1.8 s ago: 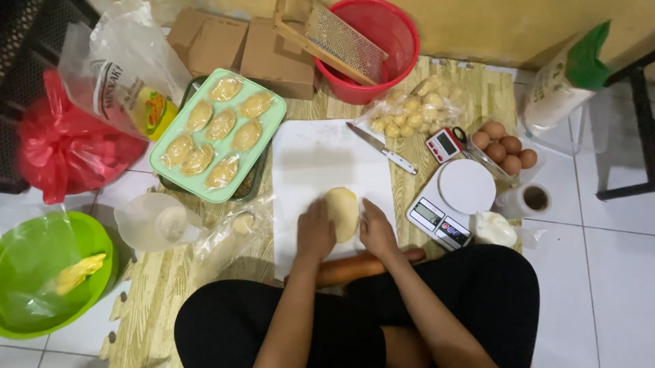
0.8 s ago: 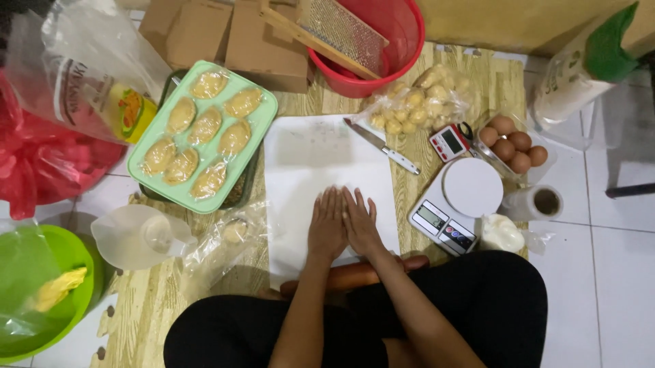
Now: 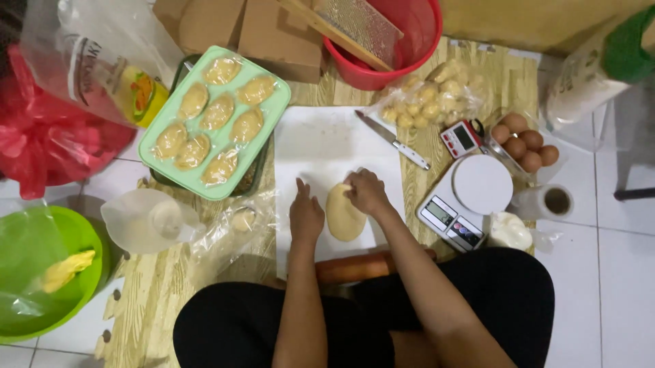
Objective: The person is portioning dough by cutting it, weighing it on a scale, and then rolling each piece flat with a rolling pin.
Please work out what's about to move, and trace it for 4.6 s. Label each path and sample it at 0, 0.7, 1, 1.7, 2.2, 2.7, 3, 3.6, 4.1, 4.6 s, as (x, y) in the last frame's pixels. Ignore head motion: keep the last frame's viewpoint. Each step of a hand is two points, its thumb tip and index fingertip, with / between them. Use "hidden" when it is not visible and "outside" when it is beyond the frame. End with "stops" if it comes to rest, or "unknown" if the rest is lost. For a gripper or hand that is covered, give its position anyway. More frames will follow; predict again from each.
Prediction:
flattened oval dough piece: (345, 212) (342, 179) (339, 192) stops
wooden rolling pin: (354, 269) (354, 269) (354, 269) (356, 227) (348, 195) (341, 179) (341, 183) (338, 208) (338, 202) (342, 180)
left hand: (312, 200)/(297, 181) (310, 195)/(298, 183) (312, 199)/(311, 200) (328, 220)/(321, 220) (314, 182)/(304, 169) (297, 140)/(284, 129) (299, 147)/(281, 138) (298, 187)/(280, 176) (301, 183)/(282, 173) (296, 137)/(276, 129)
right hand: (347, 195)/(346, 187) (350, 201)/(347, 194) (358, 240)/(360, 232) (368, 244)/(365, 215) (341, 192)/(353, 167) (337, 140)/(354, 119) (339, 152)/(357, 130) (333, 218)/(346, 188) (349, 193)/(355, 172) (344, 141)/(353, 120)

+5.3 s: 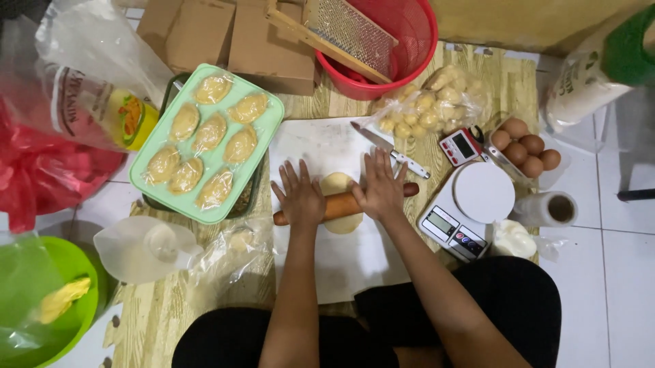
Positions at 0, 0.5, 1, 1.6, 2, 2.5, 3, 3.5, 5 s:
wooden rolling pin: (345, 204) (347, 222) (348, 230) (342, 201) (341, 205) (340, 230) (343, 237) (345, 216) (344, 238)
left hand: (315, 178)/(300, 163) (325, 210)/(317, 195) (323, 224)/(310, 209) (304, 161)/(290, 149) (298, 167)/(281, 156) (300, 209)/(282, 197) (313, 225)/(286, 210) (313, 194)/(290, 178) (314, 218)/(300, 208)
right hand: (352, 183)/(366, 156) (360, 218)/(376, 193) (350, 237)/(378, 212) (342, 173)/(366, 153) (345, 182)/(365, 161) (344, 227)/(359, 200) (350, 243)/(363, 213) (350, 196)/(363, 173) (357, 234)/(369, 210)

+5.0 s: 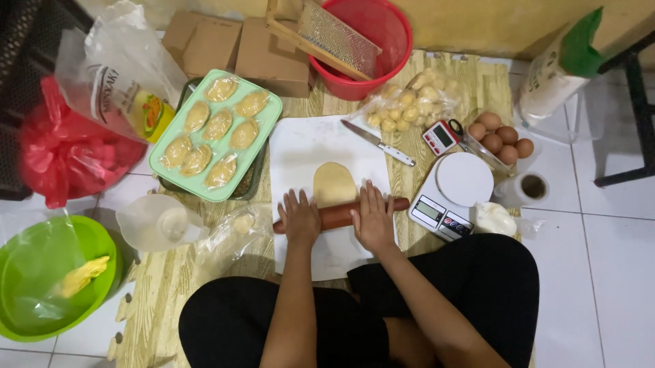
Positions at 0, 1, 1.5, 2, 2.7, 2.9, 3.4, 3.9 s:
wooden rolling pin: (341, 216) (343, 199) (338, 180) (338, 172) (339, 201) (341, 205) (340, 207) (334, 195)
left hand: (314, 199)/(302, 192) (331, 197)/(310, 183) (308, 152)/(291, 140) (300, 135)/(290, 126) (311, 188)/(302, 176) (313, 197)/(303, 186) (307, 203)/(294, 191) (296, 184)/(281, 175)
right hand: (351, 210)/(362, 189) (351, 201)/(360, 180) (339, 157)/(354, 140) (338, 137)/(354, 125) (344, 202)/(356, 179) (342, 218)/(358, 192) (340, 215)/(357, 193) (332, 185)/(344, 164)

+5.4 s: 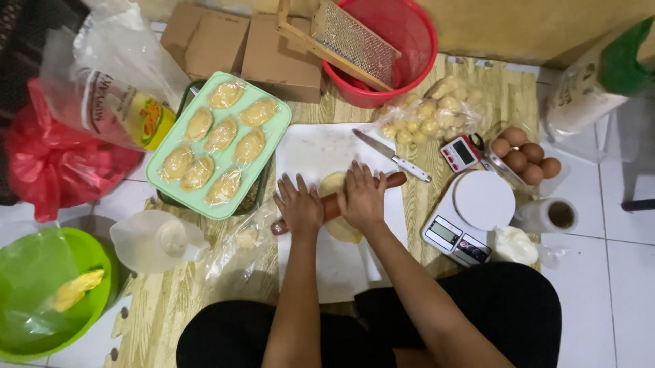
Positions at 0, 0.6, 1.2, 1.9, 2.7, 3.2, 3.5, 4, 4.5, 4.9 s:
wooden rolling pin: (338, 203) (343, 235) (348, 239) (346, 206) (349, 201) (353, 229) (355, 237) (354, 230) (349, 213) (352, 230)
left hand: (307, 184)/(293, 175) (321, 234)/(302, 222) (329, 235)/(308, 220) (327, 174)/(305, 158) (327, 163)/(306, 153) (337, 210)/(320, 196) (341, 227)/(324, 215) (329, 214)/(314, 194) (313, 173)/(290, 168) (312, 204)/(293, 195)
right hand: (335, 189)/(348, 171) (359, 242)/(369, 225) (367, 238)/(382, 221) (362, 175)/(378, 164) (370, 169)/(374, 156) (378, 215)/(385, 197) (378, 235)/(389, 216) (374, 216)/(383, 203) (367, 190)/(379, 165) (367, 219)/(374, 196)

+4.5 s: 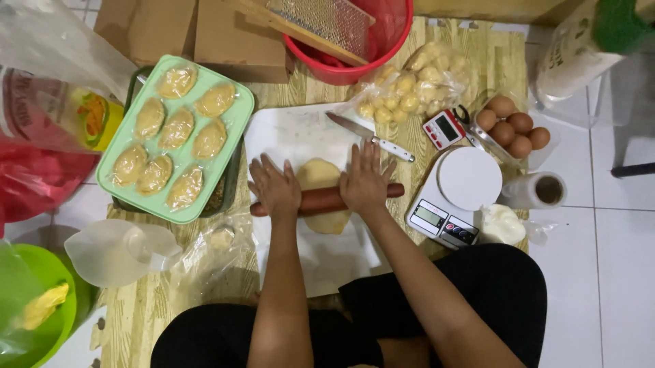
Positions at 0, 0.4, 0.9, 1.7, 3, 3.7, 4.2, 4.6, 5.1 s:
flattened oval dough piece: (322, 194) (322, 194) (322, 194) (326, 203) (326, 201) (326, 200) (323, 199) (332, 220) (328, 221)
wooden rolling pin: (326, 200) (332, 225) (339, 267) (334, 281) stops
left hand: (286, 161)/(262, 157) (288, 193)/(268, 185) (310, 241)/(302, 226) (333, 238)/(316, 225) (330, 240)/(316, 225) (338, 234)/(308, 220) (303, 240)/(287, 224) (277, 222)/(275, 218) (247, 223)/(240, 220)
right hand: (345, 175)/(356, 147) (346, 205)/(352, 181) (362, 235)/(365, 233) (343, 239)/(356, 231) (345, 238)/(341, 219) (345, 202)/(353, 189) (333, 198)/(336, 195) (368, 226)/(372, 215) (341, 221)/(347, 209)

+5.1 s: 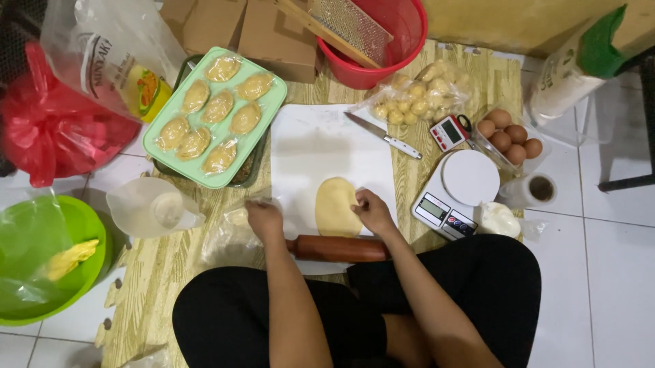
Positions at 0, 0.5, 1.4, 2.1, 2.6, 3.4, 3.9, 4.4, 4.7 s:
wooden rolling pin: (342, 249) (340, 249) (350, 225) (347, 183) (346, 172) (350, 228) (346, 213) (336, 180) (334, 168)
left hand: (263, 204)/(256, 202) (299, 221)/(285, 230) (317, 214)/(310, 216) (321, 159)/(312, 156) (322, 139)/(310, 138) (319, 215)/(309, 213) (308, 201)/(308, 198) (295, 166)/(299, 166) (295, 150)/(295, 151)
right hand: (350, 209)/(356, 200) (353, 259)/(360, 239) (354, 234)/(369, 208) (345, 170)/(367, 154) (349, 149)/(367, 142) (348, 230)/(358, 209) (348, 207)/(351, 193) (335, 163)/(343, 153) (328, 138)/(339, 133)

